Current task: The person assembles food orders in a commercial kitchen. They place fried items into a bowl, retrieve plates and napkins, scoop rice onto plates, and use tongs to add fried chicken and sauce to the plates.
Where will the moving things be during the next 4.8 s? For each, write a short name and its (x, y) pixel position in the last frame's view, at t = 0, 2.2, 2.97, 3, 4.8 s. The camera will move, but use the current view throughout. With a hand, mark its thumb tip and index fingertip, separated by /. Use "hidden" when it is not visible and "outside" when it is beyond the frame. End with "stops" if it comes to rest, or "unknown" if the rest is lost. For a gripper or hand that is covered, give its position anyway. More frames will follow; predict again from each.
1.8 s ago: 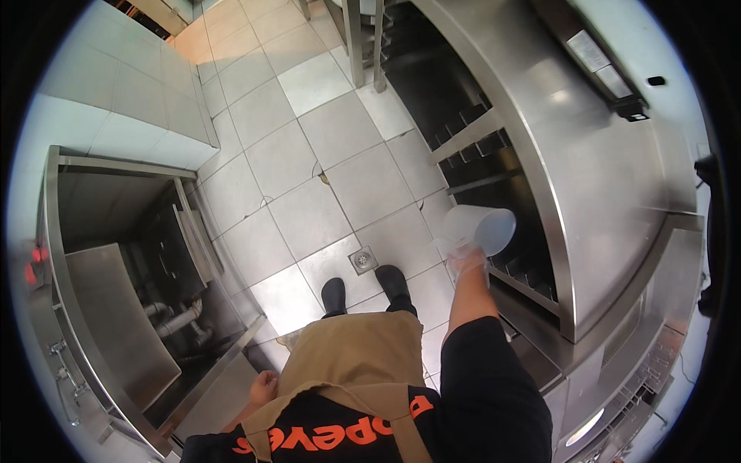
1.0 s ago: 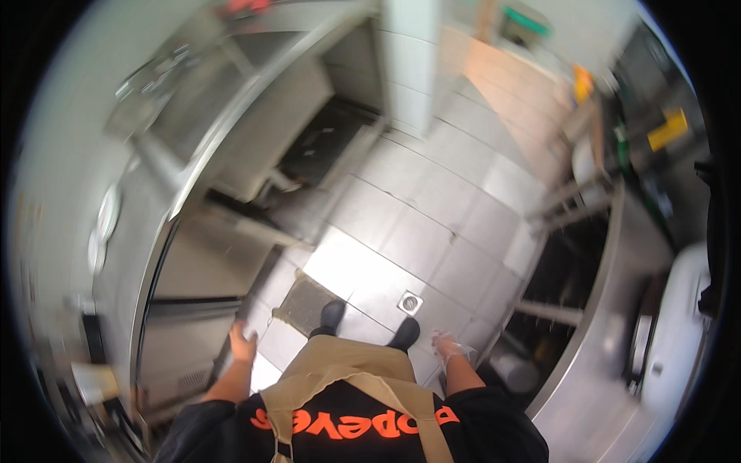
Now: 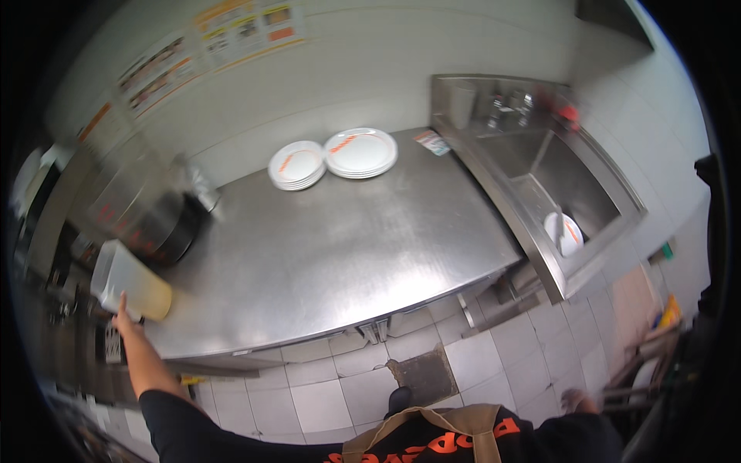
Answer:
plastic pitcher with yellow liquid: (131, 284) (505, 188) (505, 188) (505, 188) hidden
left hand: (126, 293)/(121, 302) (529, 410)/(521, 412) (516, 398)/(515, 396) (517, 396)/(515, 394) unknown
right hand: (561, 397)/(559, 399) (527, 125)/(522, 113) (521, 102)/(520, 100) (520, 101)/(520, 100) (416, 439)/(406, 426)

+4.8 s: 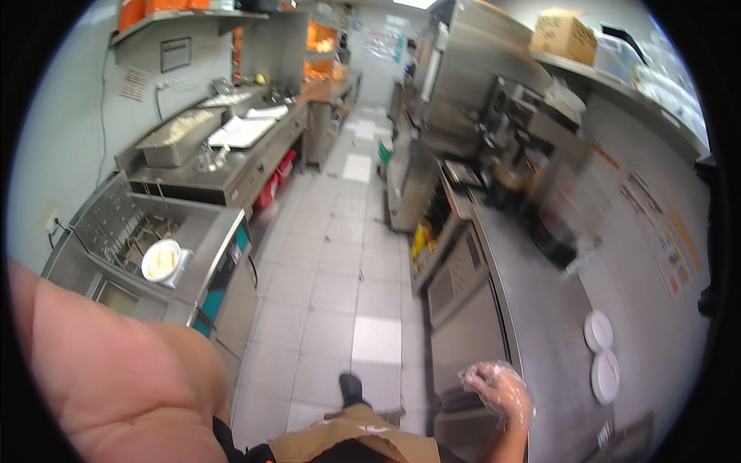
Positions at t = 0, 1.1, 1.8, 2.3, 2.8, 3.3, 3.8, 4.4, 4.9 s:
right hand: (469, 381)/(471, 379) (328, 197)/(331, 199) (280, 131)/(282, 133) (234, 138)/(229, 135) (235, 141)/(234, 141) (243, 132)/(243, 134) (251, 137)/(248, 138) (239, 142)/(237, 143) (249, 136)/(247, 136)

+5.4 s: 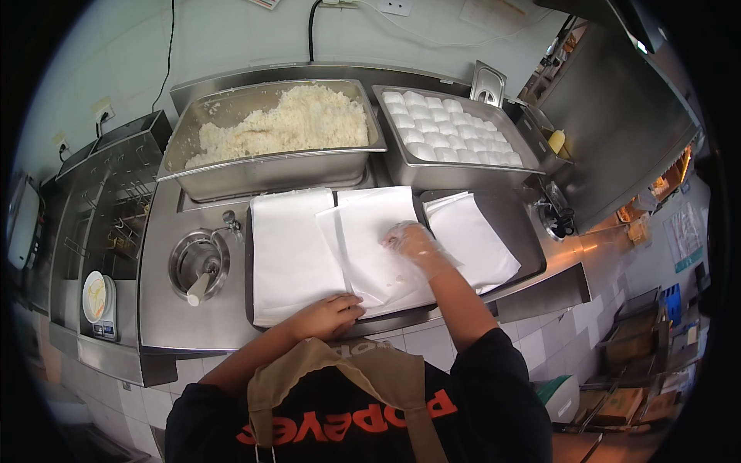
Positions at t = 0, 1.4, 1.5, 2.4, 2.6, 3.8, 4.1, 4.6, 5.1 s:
white wrapping paper sheets: (373, 249) (391, 249) (390, 250) (376, 241) (376, 241) (376, 241) (376, 241) (376, 241) (363, 249)
left hand: (352, 323)/(362, 311) (360, 310)/(366, 306) (362, 306)/(369, 302) (277, 327)/(276, 311) (278, 335)/(278, 320) (270, 347)/(286, 331) stops
right hand: (382, 245)/(381, 240) (434, 250)/(431, 251) (434, 256)/(430, 256) (305, 204)/(304, 199) (319, 190)/(318, 187) (318, 196)/(322, 193) (306, 198)/(309, 197) (286, 201)/(286, 198) (352, 197)/(348, 196)

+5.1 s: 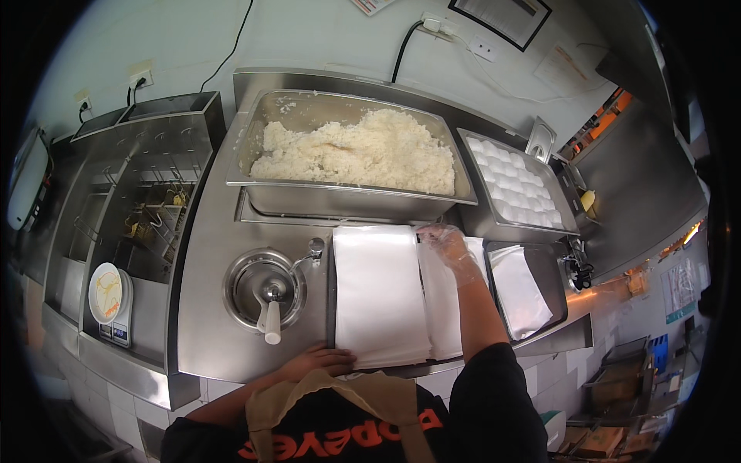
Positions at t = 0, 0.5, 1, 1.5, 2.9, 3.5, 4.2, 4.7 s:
white wrapping paper sheets: (448, 295) (451, 295) (448, 295) (445, 296) (453, 301) (452, 299) (434, 307) (434, 307)
left hand: (335, 379)/(352, 367) (334, 382)/(351, 367) (333, 380)/(349, 366) (332, 377)/(349, 364) (326, 370)/(339, 363) (330, 374)/(342, 362) (332, 376)/(350, 360) (236, 364)/(237, 356)
right hand: (425, 235)/(421, 234) (443, 237)/(443, 235) (436, 236)/(437, 237) (431, 229)/(433, 225) (417, 272)/(417, 268) (420, 266)/(422, 266) (284, 289)/(288, 283) (305, 235)/(316, 229)

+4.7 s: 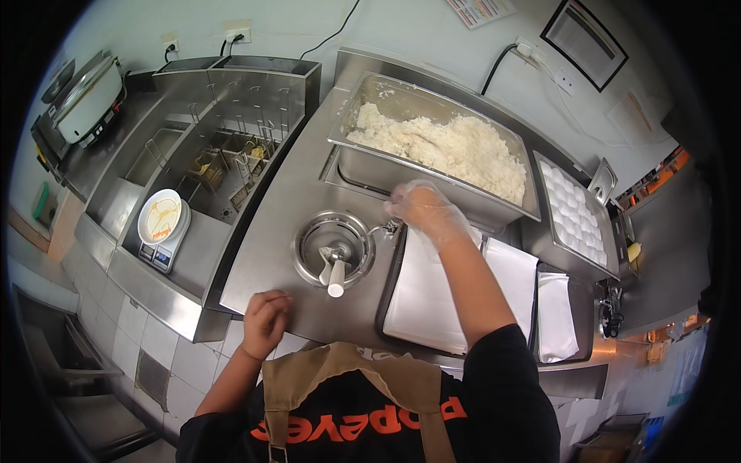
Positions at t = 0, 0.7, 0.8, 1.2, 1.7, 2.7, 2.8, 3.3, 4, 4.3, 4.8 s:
right hand: (387, 207)/(397, 205) (392, 228)/(400, 222) (394, 230)/(398, 222) (392, 231)/(400, 219) (399, 236)/(390, 224) (396, 220)/(392, 219) (396, 220)/(392, 219) (393, 215)/(391, 220) (402, 226)/(408, 230) (404, 229)/(393, 224) (404, 232)/(392, 220)

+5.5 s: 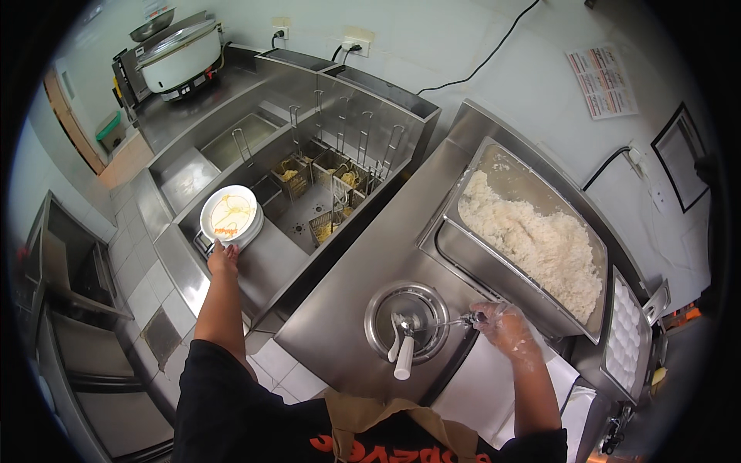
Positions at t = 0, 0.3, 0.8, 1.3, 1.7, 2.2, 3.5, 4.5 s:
white bowl with orange logo: (228, 214) (228, 214) (285, 240) (389, 244) (398, 245) stops
clump of browned rice: (521, 229) (521, 229) (521, 229) (521, 229) (521, 229) (520, 231) (518, 240) (408, 253)
left hand: (217, 239)/(223, 244) (225, 237)/(226, 239) (251, 260)/(257, 254) (348, 245)/(350, 246) (334, 276)/(331, 269) (320, 343)/(324, 333) (321, 345)/(325, 338) (325, 342)/(329, 337)
right hand: (479, 327)/(476, 309) (478, 328)/(474, 310) (476, 327)/(473, 302) (472, 329)/(472, 305) (536, 237)/(537, 231) (518, 240)/(523, 226) (516, 247)/(514, 236) (412, 245)/(401, 233)

